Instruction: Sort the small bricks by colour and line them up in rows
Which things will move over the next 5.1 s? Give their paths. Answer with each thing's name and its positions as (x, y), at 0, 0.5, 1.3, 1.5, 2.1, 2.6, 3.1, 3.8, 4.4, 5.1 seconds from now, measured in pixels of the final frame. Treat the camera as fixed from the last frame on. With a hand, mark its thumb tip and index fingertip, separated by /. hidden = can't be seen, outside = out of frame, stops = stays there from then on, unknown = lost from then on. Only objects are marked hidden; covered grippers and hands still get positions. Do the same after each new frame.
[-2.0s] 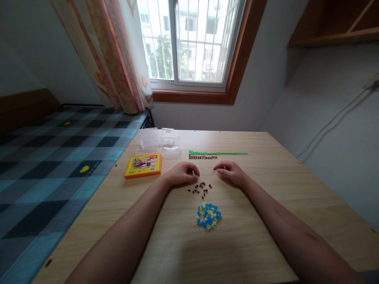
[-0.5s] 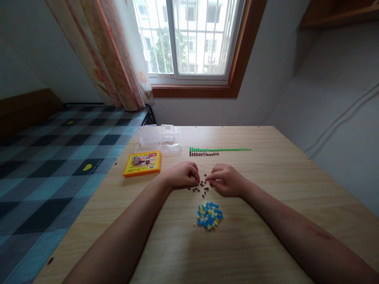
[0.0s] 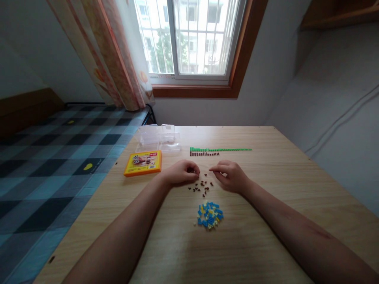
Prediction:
right hand: (215, 172)/(209, 173) (212, 182)/(204, 182) (207, 189)/(202, 188) (208, 188)/(204, 189) (207, 186)/(204, 188) (205, 191)/(200, 189) (210, 174)/(206, 174) (214, 180)/(213, 181) (212, 174)/(212, 177) (212, 175)/(208, 179)

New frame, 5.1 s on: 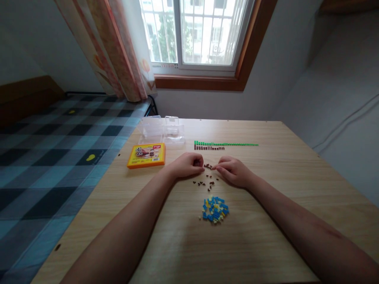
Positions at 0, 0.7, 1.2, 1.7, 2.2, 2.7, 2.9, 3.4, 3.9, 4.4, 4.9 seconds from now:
small brown brick: (212, 183) (212, 182) (211, 178) (215, 165) stops
left hand: (203, 170)/(200, 170) (201, 177)/(200, 174) (202, 177)/(201, 174) (202, 178)/(200, 175) (202, 178)/(200, 175) (201, 180)/(200, 176) (202, 181)/(200, 176) (200, 184)/(201, 175) (205, 179)/(199, 175) (207, 175)/(200, 176) (207, 182)/(199, 178)
right hand: (217, 169)/(213, 173) (215, 185)/(213, 186) (214, 176)/(212, 178) (214, 177)/(211, 177) (212, 184)/(211, 187) (224, 162)/(222, 164) (222, 161)/(218, 159) (215, 185)/(212, 186) (215, 187)/(212, 191) (228, 163)/(221, 164) (228, 159)/(222, 161)

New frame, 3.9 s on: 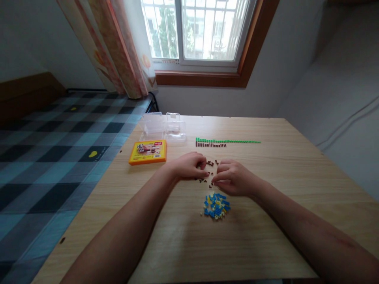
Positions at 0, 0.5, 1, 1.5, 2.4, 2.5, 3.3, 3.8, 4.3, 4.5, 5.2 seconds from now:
left hand: (206, 175)/(200, 172) (208, 172)/(201, 172) (209, 179)/(200, 174) (205, 172)/(198, 166) (204, 141)/(202, 149) (202, 142)/(201, 150) (203, 148)/(199, 152) stops
right hand: (216, 183)/(213, 187) (229, 160)/(223, 161) (230, 156)/(223, 157) (228, 156)/(222, 158) (216, 189)/(212, 191) (216, 189)/(213, 192) (222, 172)/(216, 171) (215, 175)/(210, 175) (214, 175)/(208, 177) (214, 175)/(206, 176) (213, 176)/(208, 179)

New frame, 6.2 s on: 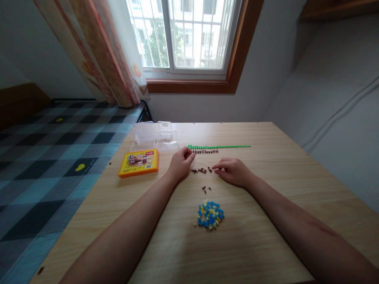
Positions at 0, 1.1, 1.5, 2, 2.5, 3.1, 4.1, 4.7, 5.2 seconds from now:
small brown brick: (210, 170) (212, 169) (224, 157) (222, 152) stops
right hand: (217, 171)/(213, 170) (214, 169)/(213, 171) (225, 157)/(224, 158) (224, 152)/(222, 152) (222, 151)/(220, 151) (221, 151)/(220, 151) (221, 151)/(220, 151) (222, 151)/(220, 150) (210, 168)/(205, 169)

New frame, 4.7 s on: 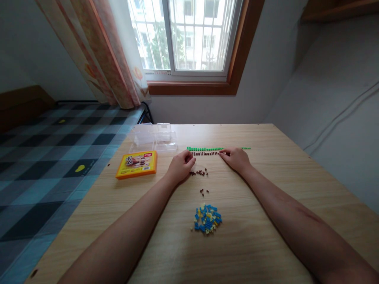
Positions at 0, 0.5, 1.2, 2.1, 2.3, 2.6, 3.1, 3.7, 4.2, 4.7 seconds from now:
small brown brick: (205, 170) (204, 170) (212, 163) (212, 163) (213, 164) (214, 164) (223, 153) stops
right hand: (221, 153)/(220, 152) (209, 171)/(204, 172) (218, 161)/(213, 160) (216, 161)/(211, 161) (217, 164)/(213, 165) (216, 164)/(215, 166) (224, 152)/(223, 154) stops

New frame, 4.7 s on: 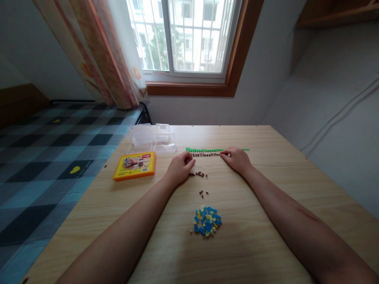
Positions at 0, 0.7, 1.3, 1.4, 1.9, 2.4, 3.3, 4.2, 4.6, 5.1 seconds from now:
small brown brick: (207, 175) (207, 175) (207, 175) (207, 175) (210, 169) (210, 170) (217, 159) (222, 155) stops
right hand: (221, 154)/(220, 155) (210, 174)/(207, 175) (209, 175)/(206, 177) (210, 174)/(207, 176) (213, 171)/(210, 170) (213, 171)/(211, 172) (219, 159)/(218, 160) (224, 154)/(223, 155) stops

